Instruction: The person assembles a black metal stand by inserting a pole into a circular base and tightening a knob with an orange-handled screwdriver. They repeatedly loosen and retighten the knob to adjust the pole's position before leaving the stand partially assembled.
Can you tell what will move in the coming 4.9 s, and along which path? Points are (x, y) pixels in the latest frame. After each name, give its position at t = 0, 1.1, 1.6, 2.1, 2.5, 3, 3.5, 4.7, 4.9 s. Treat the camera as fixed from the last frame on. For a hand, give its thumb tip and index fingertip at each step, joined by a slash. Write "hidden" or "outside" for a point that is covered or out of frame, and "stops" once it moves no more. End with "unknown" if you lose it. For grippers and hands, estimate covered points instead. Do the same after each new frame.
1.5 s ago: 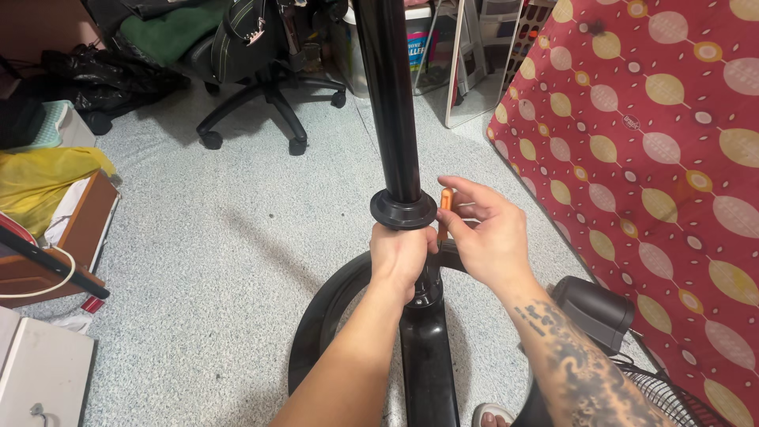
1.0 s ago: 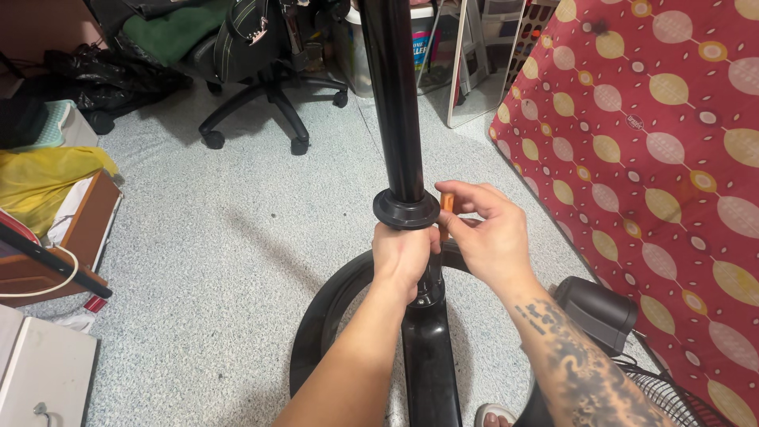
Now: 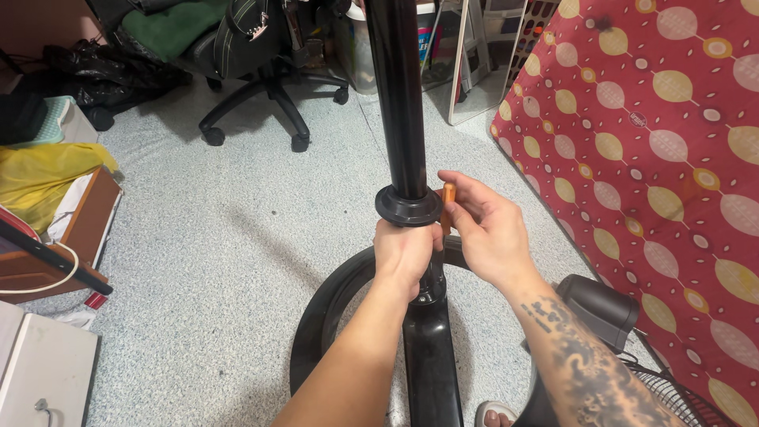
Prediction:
orange-handled screwdriver: (447, 213) (448, 216) (460, 219) (456, 218) (457, 213) (459, 215) (456, 218) (462, 214) (480, 212)
left hand: (436, 215)/(442, 215) (434, 209)/(438, 225) (446, 216)/(445, 228) (438, 210)/(444, 223) (438, 212)/(439, 229) (441, 211)/(439, 231) (438, 212)/(440, 227) (437, 221)/(434, 229) (435, 224)/(431, 229)
right hand: (446, 204)/(439, 173) (446, 211)/(446, 181) (454, 216)/(460, 182) (459, 215)/(459, 186) (452, 214)/(462, 181) (453, 212)/(457, 180) (456, 215)/(453, 181) (461, 217)/(460, 190) (471, 219)/(459, 204)

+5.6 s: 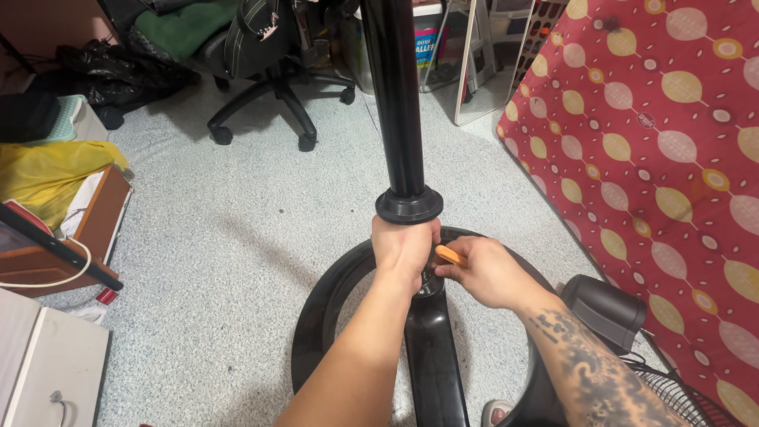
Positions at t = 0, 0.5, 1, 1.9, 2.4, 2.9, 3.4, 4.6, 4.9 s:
left hand: (434, 218)/(433, 222) (430, 216)/(430, 220) (429, 213)/(428, 217) (426, 210)/(428, 217) (424, 210)/(425, 217) (423, 208)/(424, 215) (421, 204)/(423, 215) stops
right hand: (439, 273)/(440, 265) (434, 274)/(440, 259) (433, 273)/(437, 257) (432, 275)/(446, 265) (440, 266)/(433, 258) (427, 274)/(442, 264) (430, 268)/(430, 252) stops

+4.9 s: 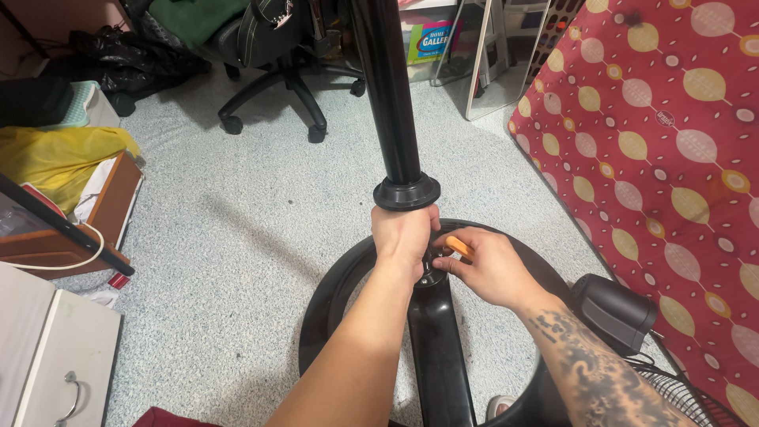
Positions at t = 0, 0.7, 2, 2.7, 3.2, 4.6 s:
black fan stand with pole and ring base: (407, 193) (406, 195) (338, 228) (334, 220) (355, 206) (353, 240)
orange-handled screwdriver: (460, 248) (475, 233) (491, 317) (496, 306) (519, 273) (516, 273)
left hand: (427, 195)/(433, 210) (431, 195)/(432, 210) (364, 226)/(347, 222) (357, 216)/(354, 215) (380, 211)/(359, 209) (389, 242)/(372, 240)
right hand: (436, 264)/(441, 248) (446, 238)/(444, 234) (471, 320)/(476, 327) (482, 304)/(485, 315) (495, 269)/(500, 290) (507, 244)/(500, 262)

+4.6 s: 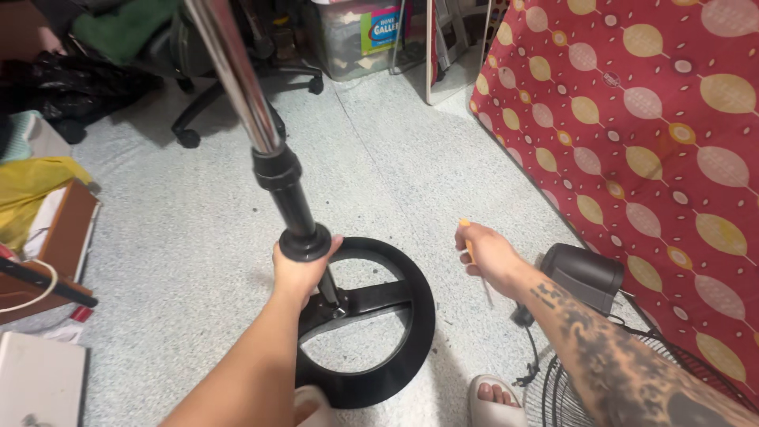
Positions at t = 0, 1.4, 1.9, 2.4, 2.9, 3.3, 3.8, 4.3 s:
black fan stand with pole and ring base: (305, 243) (319, 216) (322, 214) (329, 228) (330, 236) stops
orange-handled screwdriver: (473, 254) (365, 269) (357, 269) (349, 268) (353, 268) hidden hidden hidden
left hand: (341, 240)/(326, 240) (341, 216)/(336, 216) (342, 215)/(338, 215) (344, 239)/(344, 243) (346, 243)/(344, 242) (345, 240)/(337, 237) stops
right hand: (461, 227)/(457, 245) (365, 265)/(367, 261) (350, 275)/(347, 265) (349, 263)/(349, 266) (357, 267)/(357, 262) (351, 274)/(347, 262) (354, 275)/(354, 267) (356, 270)/(353, 261)

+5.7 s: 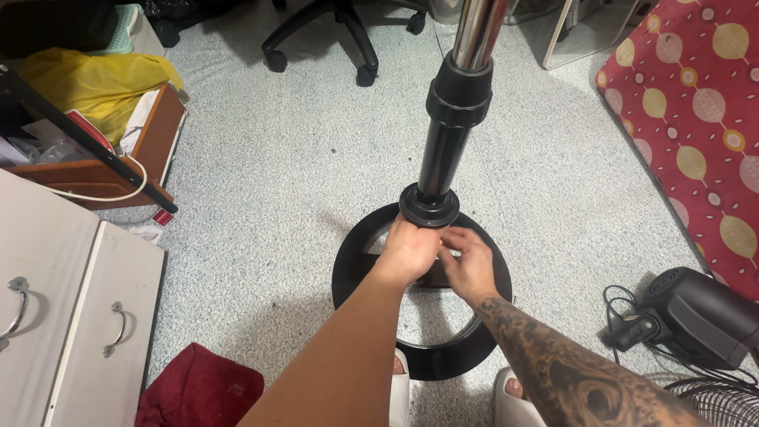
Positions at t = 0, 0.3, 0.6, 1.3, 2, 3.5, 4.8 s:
left hand: (447, 219)/(429, 209) (448, 218)/(432, 210) (447, 221)/(432, 210) (443, 220)/(433, 217) (443, 219)/(434, 221) (440, 222)/(427, 220) (443, 219)/(435, 229)

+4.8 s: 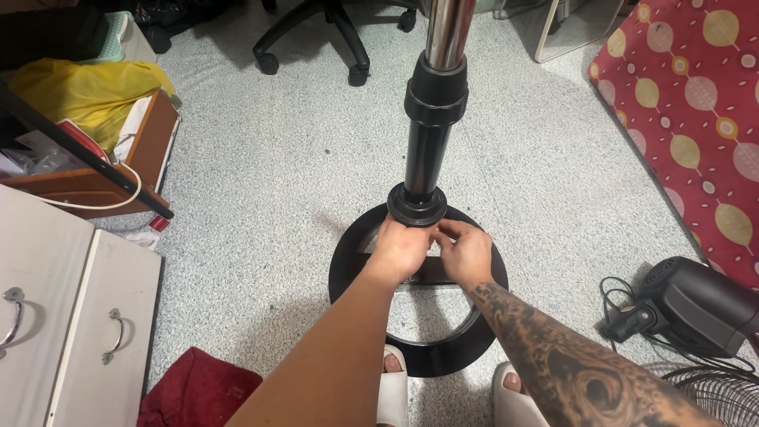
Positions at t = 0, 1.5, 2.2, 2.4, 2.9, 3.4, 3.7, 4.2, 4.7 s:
left hand: (438, 215)/(431, 226) (437, 216)/(424, 207) (434, 218)/(428, 223) (434, 217)/(423, 207) (433, 220)/(427, 221) stops

